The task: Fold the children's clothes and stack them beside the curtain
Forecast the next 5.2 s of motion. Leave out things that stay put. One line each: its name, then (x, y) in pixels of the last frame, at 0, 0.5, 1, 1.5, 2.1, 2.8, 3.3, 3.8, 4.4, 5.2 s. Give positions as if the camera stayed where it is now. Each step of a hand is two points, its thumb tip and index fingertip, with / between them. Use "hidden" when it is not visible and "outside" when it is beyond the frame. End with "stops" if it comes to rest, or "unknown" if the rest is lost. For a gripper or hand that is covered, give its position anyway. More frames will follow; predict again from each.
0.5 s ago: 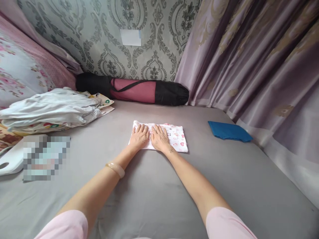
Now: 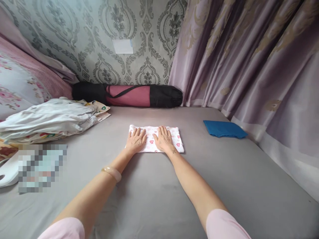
pink patterned child's top: (155, 139) (156, 140) (154, 140) (155, 140) (157, 125) (154, 139) (154, 144) (150, 143) stops
left hand: (146, 136)/(145, 130) (147, 136)/(145, 131) (139, 129)/(142, 129) (141, 132)/(141, 129) (137, 118)/(134, 118) (127, 144)/(135, 144) (145, 136)/(146, 131) (151, 138)/(151, 132) (142, 136)/(143, 133) (150, 139)/(149, 133)
right hand: (153, 134)/(158, 127) (166, 130)/(169, 126) (171, 129)/(171, 127) (174, 130)/(172, 128) (180, 118)/(177, 114) (176, 145)/(173, 143) (163, 130)/(162, 125) (154, 139)/(154, 132) (147, 143)/(147, 135) (156, 138)/(157, 131)

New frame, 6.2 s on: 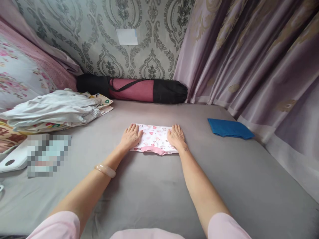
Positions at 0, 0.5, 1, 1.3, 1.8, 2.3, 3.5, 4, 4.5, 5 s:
pink patterned child's top: (154, 139) (154, 137) (156, 138) (157, 138) (157, 137) (153, 138) (150, 138) (156, 134) (210, 119) (235, 136)
left hand: (142, 131)/(139, 126) (136, 136)/(136, 130) (130, 135)/(133, 130) (127, 134)/(131, 130) (129, 134)/(132, 129) (136, 139)/(137, 132) (134, 134)/(130, 136) unknown
right hand: (169, 130)/(174, 126) (165, 140)/(164, 132) (150, 150)/(148, 141) (142, 152)/(140, 143) (131, 141)/(131, 133) (160, 138)/(162, 130) (174, 139)/(177, 140) (177, 137)/(179, 136) (235, 124)/(237, 118) (276, 139)/(274, 135)

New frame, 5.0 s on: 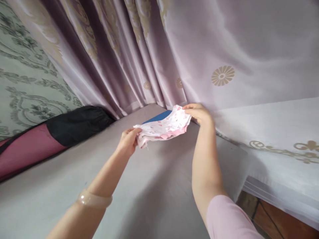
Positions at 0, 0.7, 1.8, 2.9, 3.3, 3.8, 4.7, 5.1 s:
pink patterned child's top: (163, 127) (176, 141) (160, 118) (162, 118) (162, 118) (159, 120) (149, 125) (145, 126)
left hand: (143, 130)/(142, 130) (163, 150)/(158, 146) (147, 127)/(142, 125) (67, 224)/(73, 204) (62, 225)/(68, 205) (64, 226)/(70, 206) (66, 226)/(72, 205) (67, 224)/(72, 205)
right hand: (185, 113)/(182, 110) (200, 122)/(192, 119) (179, 109)/(175, 104) (136, 141)/(132, 139) (135, 143)/(134, 144) (144, 135)/(145, 128) (135, 132)/(139, 124) (144, 132)/(144, 124)

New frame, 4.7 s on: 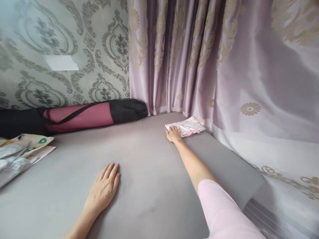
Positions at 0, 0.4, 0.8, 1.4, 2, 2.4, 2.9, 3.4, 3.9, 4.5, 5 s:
pink patterned child's top: (186, 127) (185, 127) (184, 129) (182, 133) stops
white long-sleeved child's shirt: outside outside outside outside outside outside outside outside outside (83, 135) (108, 135)
left hand: (118, 176)/(118, 165) (119, 174)/(119, 164) (119, 174)/(118, 164) (120, 172)/(120, 163) outside/(10, 175) outside outside outside outside (52, 88)/(50, 97) (78, 100)/(72, 107)
right hand: (167, 130)/(170, 125) (173, 132)/(173, 126) (175, 125)/(174, 124) (147, 138)/(148, 135) (110, 176)/(110, 166) (110, 176)/(108, 166) (110, 175)/(109, 166) (110, 175)/(109, 166) (109, 176)/(108, 167) (107, 161)/(104, 158) (126, 138)/(125, 135)

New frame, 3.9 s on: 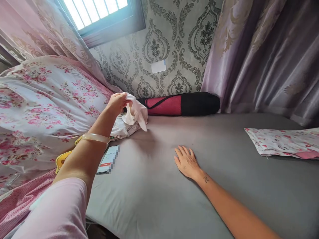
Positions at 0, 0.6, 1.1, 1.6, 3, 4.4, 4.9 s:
white long-sleeved child's shirt: (134, 113) (165, 119) (179, 123) (203, 133) (179, 111) (190, 121) (188, 109)
left hand: (129, 94)/(127, 96) (166, 84)/(162, 90) (177, 92)/(171, 97) (176, 110)/(172, 112) (148, 88)/(148, 88) (165, 94)/(164, 95) (163, 87)/(162, 88)
right hand: (176, 157)/(175, 149) (180, 144)/(178, 141) (201, 131)/(199, 128) (251, 122)/(246, 115) (205, 88)/(208, 88) (220, 91)/(219, 92) (226, 92)/(220, 96)

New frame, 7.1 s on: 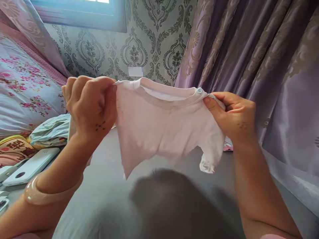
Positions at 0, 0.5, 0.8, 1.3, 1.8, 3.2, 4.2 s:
white long-sleeved child's shirt: (162, 123) (155, 171) (155, 174) (156, 163) (156, 164) (153, 155) (155, 156)
left hand: (115, 93)/(115, 86) (138, 133)/(139, 134) (140, 137)/(141, 138) (142, 131)/(143, 132) (149, 132)/(148, 132) (171, 144)/(176, 141) (179, 148)/(176, 141)
right hand: (205, 99)/(203, 99) (172, 134)/(173, 136) (170, 140)/(170, 140) (169, 135)/(170, 135) (166, 134)/(166, 133) (190, 168)/(191, 167) (215, 153)/(211, 153)

